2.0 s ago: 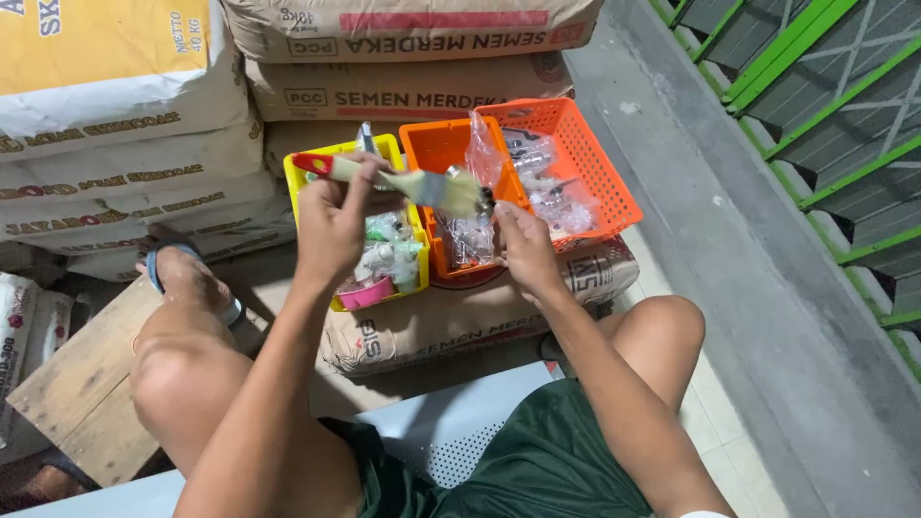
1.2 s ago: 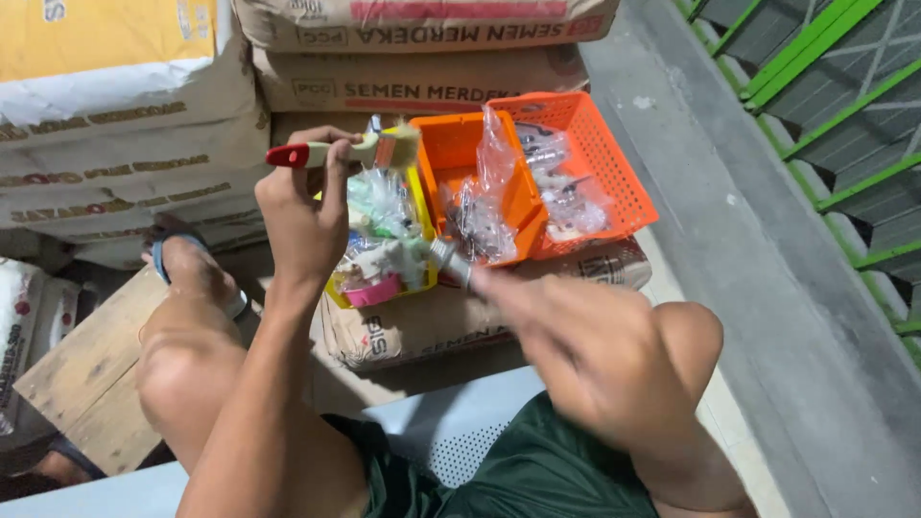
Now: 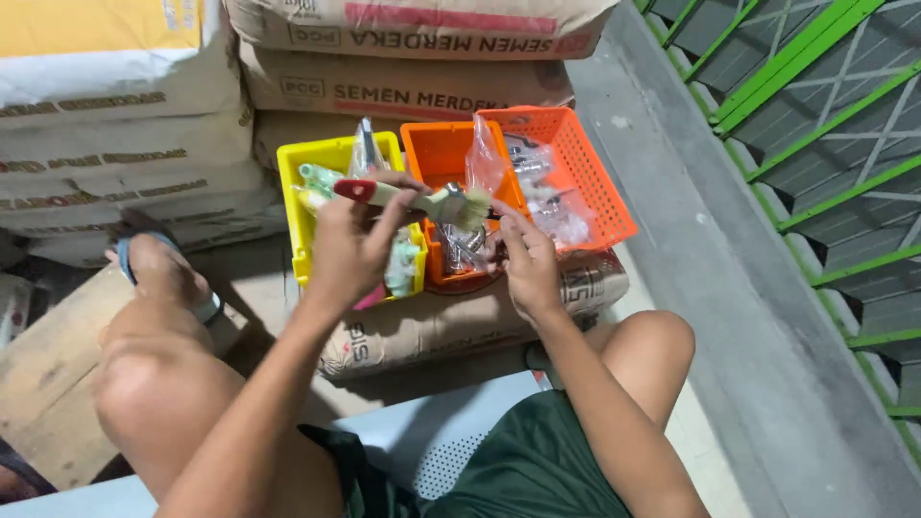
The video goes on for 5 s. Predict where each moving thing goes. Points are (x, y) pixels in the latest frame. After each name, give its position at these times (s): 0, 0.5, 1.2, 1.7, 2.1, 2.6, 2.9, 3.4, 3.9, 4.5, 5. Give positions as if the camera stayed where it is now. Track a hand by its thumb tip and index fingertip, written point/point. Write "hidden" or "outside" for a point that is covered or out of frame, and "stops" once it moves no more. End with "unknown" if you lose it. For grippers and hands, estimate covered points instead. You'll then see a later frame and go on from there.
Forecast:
cream paintbrush with red tip: (417, 201) (407, 200) (421, 219) (410, 197) (410, 203) (402, 197) (409, 207) (408, 209) (348, 170) (408, 205) (392, 200)
metal faucet with black lever: (485, 213) (482, 229) (484, 229) (483, 233) (459, 249) (484, 231) (481, 233) (476, 236) (463, 243) (460, 254) (515, 205)
left hand: (407, 196)/(416, 189) (420, 207)/(425, 191) (438, 226)/(447, 209) (419, 201)/(428, 186) (418, 211)/(429, 194) (411, 202)/(420, 186) (428, 214)/(433, 198) (423, 212)/(428, 196) (364, 168)/(369, 159) (426, 212)/(429, 203) (417, 207)/(419, 194)
right hand: (507, 220)/(495, 201) (504, 233)/(482, 244) (506, 229)/(504, 250) (503, 238)/(501, 259) (490, 253)/(471, 250) (493, 249)/(494, 236) (494, 254)/(493, 243) (487, 254)/(486, 242) (477, 269)/(478, 258) (474, 273)/(471, 264) (542, 223)/(535, 213)

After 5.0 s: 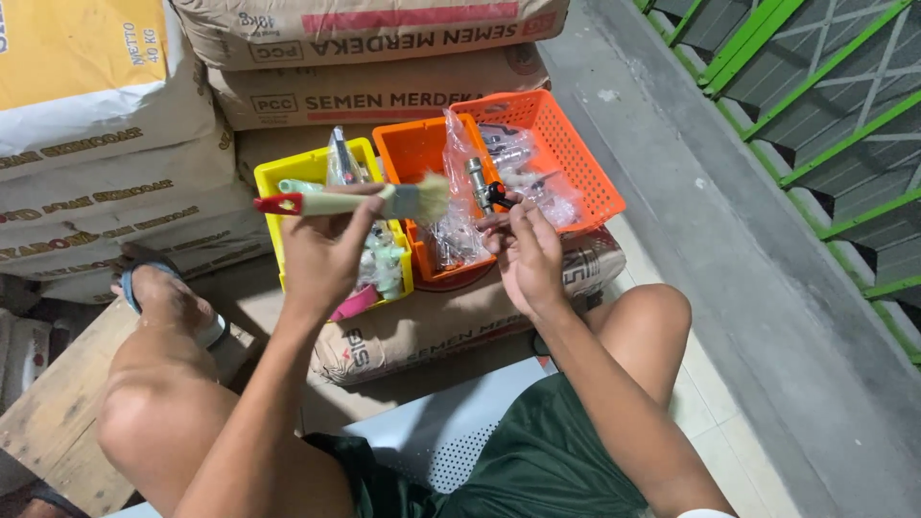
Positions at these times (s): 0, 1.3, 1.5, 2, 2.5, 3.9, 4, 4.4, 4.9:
cream paintbrush with red tip: (357, 203) (385, 212) (374, 206) (375, 207) (238, 176) (394, 224) (404, 232) (400, 240) (358, 216)
metal faucet with black lever: (488, 193) (465, 205) (476, 203) (463, 212) (462, 218) (479, 223) (482, 219) (464, 203) (453, 218)
left hand: (383, 207)/(384, 193) (399, 206)/(405, 205) (389, 199)/(393, 204) (386, 201)/(393, 196) (262, 169)/(259, 157) (415, 227)/(412, 215) (414, 232)/(414, 215) (411, 243)/(413, 220) (375, 215)/(378, 203)
right hand: (517, 208)/(509, 199) (483, 226)/(467, 226) (497, 223)/(478, 226) (492, 226)/(472, 225) (485, 230)/(473, 240) (496, 223)/(478, 239) (500, 219)/(486, 238) (493, 225)/(474, 222) (484, 230)/(468, 221)

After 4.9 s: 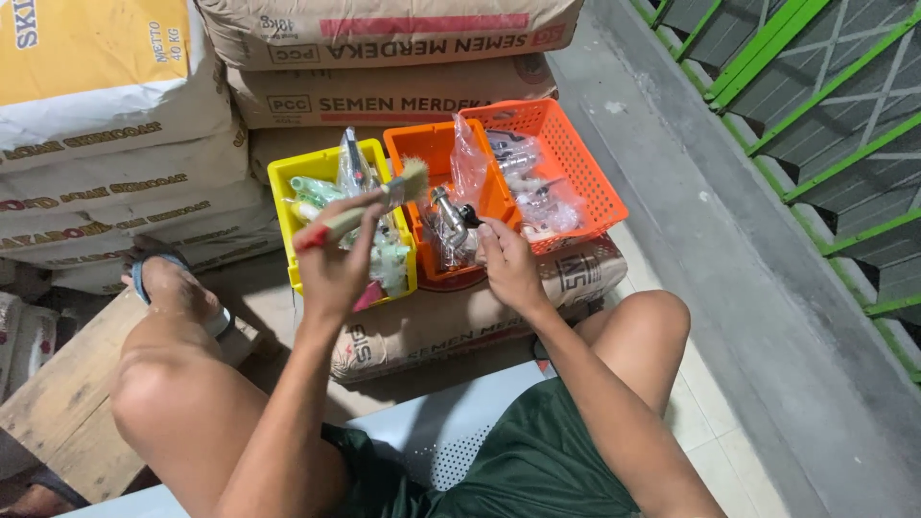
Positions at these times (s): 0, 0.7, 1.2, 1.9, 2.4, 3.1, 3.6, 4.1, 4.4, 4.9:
cream paintbrush with red tip: (367, 210) (375, 220) (397, 233) (422, 247) (415, 244) (460, 226) (483, 271) (470, 270) (488, 258) (509, 250)
metal faucet with black lever: (458, 217) (456, 221) (462, 223) (444, 222) (427, 272) (408, 271) (394, 267) (400, 260) (416, 246) (408, 247)
left hand: (383, 209)/(386, 198) (392, 224)/(389, 216) (409, 238)/(412, 232) (420, 231)/(436, 235) (401, 223)/(427, 246) (415, 247)/(414, 218) (395, 237)/(421, 223) (378, 222)/(415, 234) (422, 244)/(427, 227) (397, 224)/(410, 217)
right hand: (487, 229)/(472, 220) (481, 233)/(467, 216) (478, 239)/(466, 223) (463, 297)/(464, 218) (461, 278)/(437, 266) (476, 240)/(464, 230) (473, 276)/(464, 265) (435, 282)/(434, 258) (451, 263)/(451, 244) (486, 245)/(485, 230)

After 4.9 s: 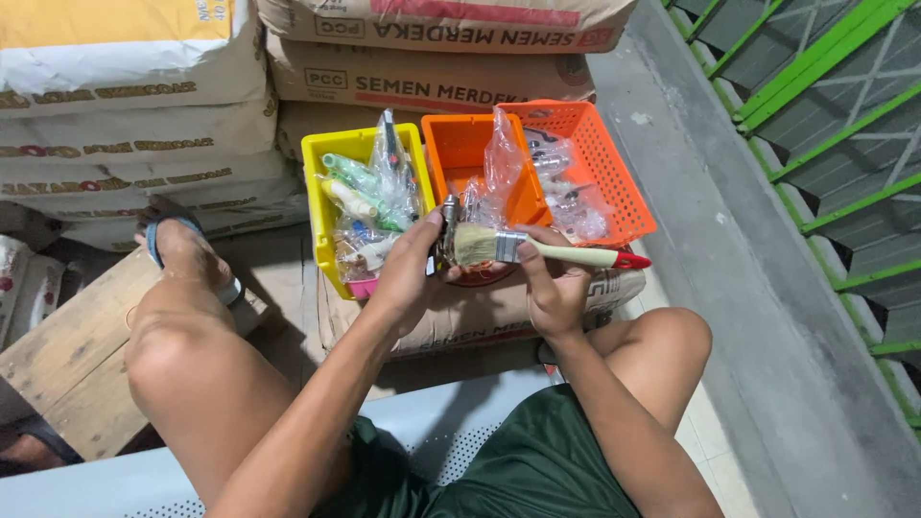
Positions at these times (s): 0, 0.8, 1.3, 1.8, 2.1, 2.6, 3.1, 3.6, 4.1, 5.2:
cream paintbrush with red tip: (545, 252) (547, 250) (549, 240) (546, 257) (560, 261) (534, 250) (546, 258) (527, 271) (576, 239) (516, 265)
metal faucet with black lever: (445, 237) (456, 235) (459, 242) (450, 244) (449, 239) (444, 242) (439, 234) (422, 217) (424, 175) (414, 210)
left hand: (438, 214)/(447, 207) (440, 236)/(460, 227) (438, 244)/(464, 238) (439, 239)/(459, 236) (443, 227)/(450, 229) (497, 262)/(454, 230) (425, 200)/(460, 222) (427, 216)/(437, 215) (416, 151)/(430, 176) (409, 179)/(415, 217)
right hand: (523, 244)/(523, 229) (515, 252)/(514, 228) (523, 239)/(520, 219) (514, 257)/(511, 235) (539, 264)/(523, 249) (511, 246)/(509, 221) (517, 253)/(510, 230) (498, 268)/(495, 245) (558, 237)/(553, 209) (506, 260)/(487, 240)

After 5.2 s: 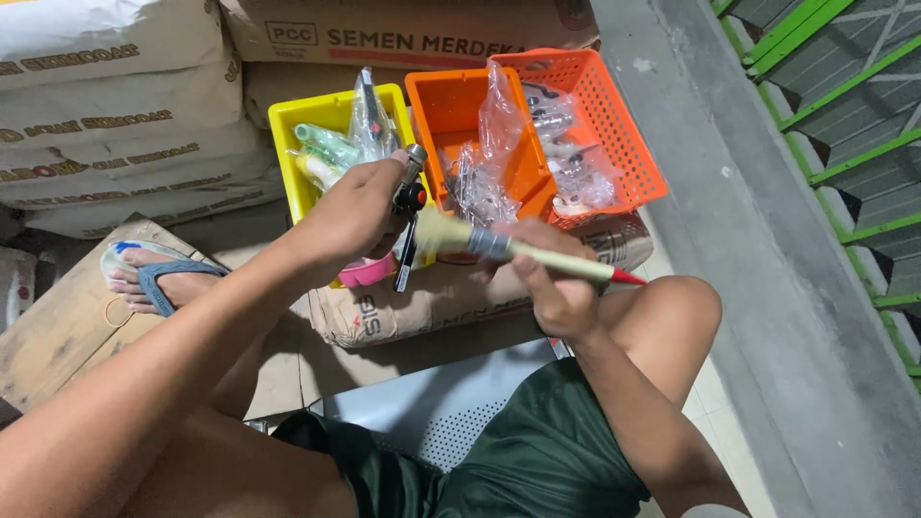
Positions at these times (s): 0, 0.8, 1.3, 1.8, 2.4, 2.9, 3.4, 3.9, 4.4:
cream paintbrush with red tip: (528, 255) (546, 260) (554, 267) (574, 234) (574, 235) (596, 232) (585, 251) (565, 249) (575, 233)
metal faucet with black lever: (409, 194) (443, 194) (446, 192) (448, 200) (458, 209) (469, 205) (465, 192) (467, 193) (457, 201)
left hand: (400, 158)/(410, 202) (439, 160)/(446, 199) (444, 158)/(453, 198) (446, 159)/(454, 199) (465, 155)/(464, 194) (469, 200)/(466, 208) (462, 211)/(463, 199) (455, 221)/(457, 190) (457, 223)/(456, 195)
right hand: (518, 251)/(494, 227) (533, 257)/(508, 243) (542, 268)/(515, 248) (556, 232)/(532, 206) (562, 233)/(541, 203) (584, 224)/(566, 193) (575, 243)/(542, 222) (552, 243)/(535, 212) (556, 228)/(545, 195)

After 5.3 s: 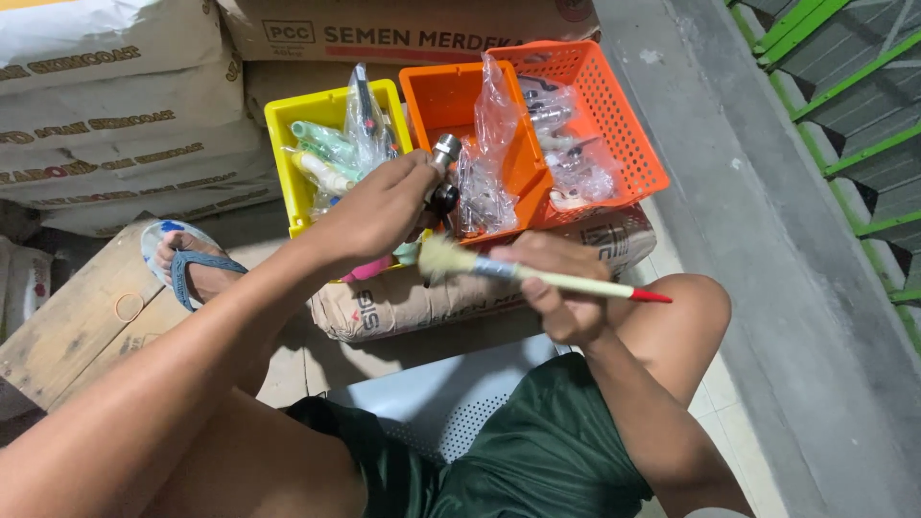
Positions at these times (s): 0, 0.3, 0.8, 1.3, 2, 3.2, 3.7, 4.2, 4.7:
cream paintbrush with red tip: (538, 278) (569, 238) (565, 240) (554, 234) (516, 292) (608, 206) (570, 217) (565, 222) (580, 213)
metal faucet with black lever: (440, 184) (445, 190) (442, 194) (435, 207) (449, 208) (464, 194) (447, 158) (459, 150) (445, 146)
left hand: (430, 160)/(436, 194) (437, 163)/(447, 197) (438, 163)/(441, 203) (436, 170)/(435, 212) (452, 183)/(442, 224) (452, 192)/(454, 204) (445, 158)/(455, 150) (449, 153)/(460, 148) (434, 124)/(453, 128)
right hand: (532, 281)/(496, 255) (556, 234)/(532, 205) (559, 237)/(524, 205) (547, 230)/(519, 197) (495, 296)/(458, 273) (591, 187)/(563, 178) (560, 211)/(540, 181) (560, 212)/(541, 180) (578, 205)/(567, 169)

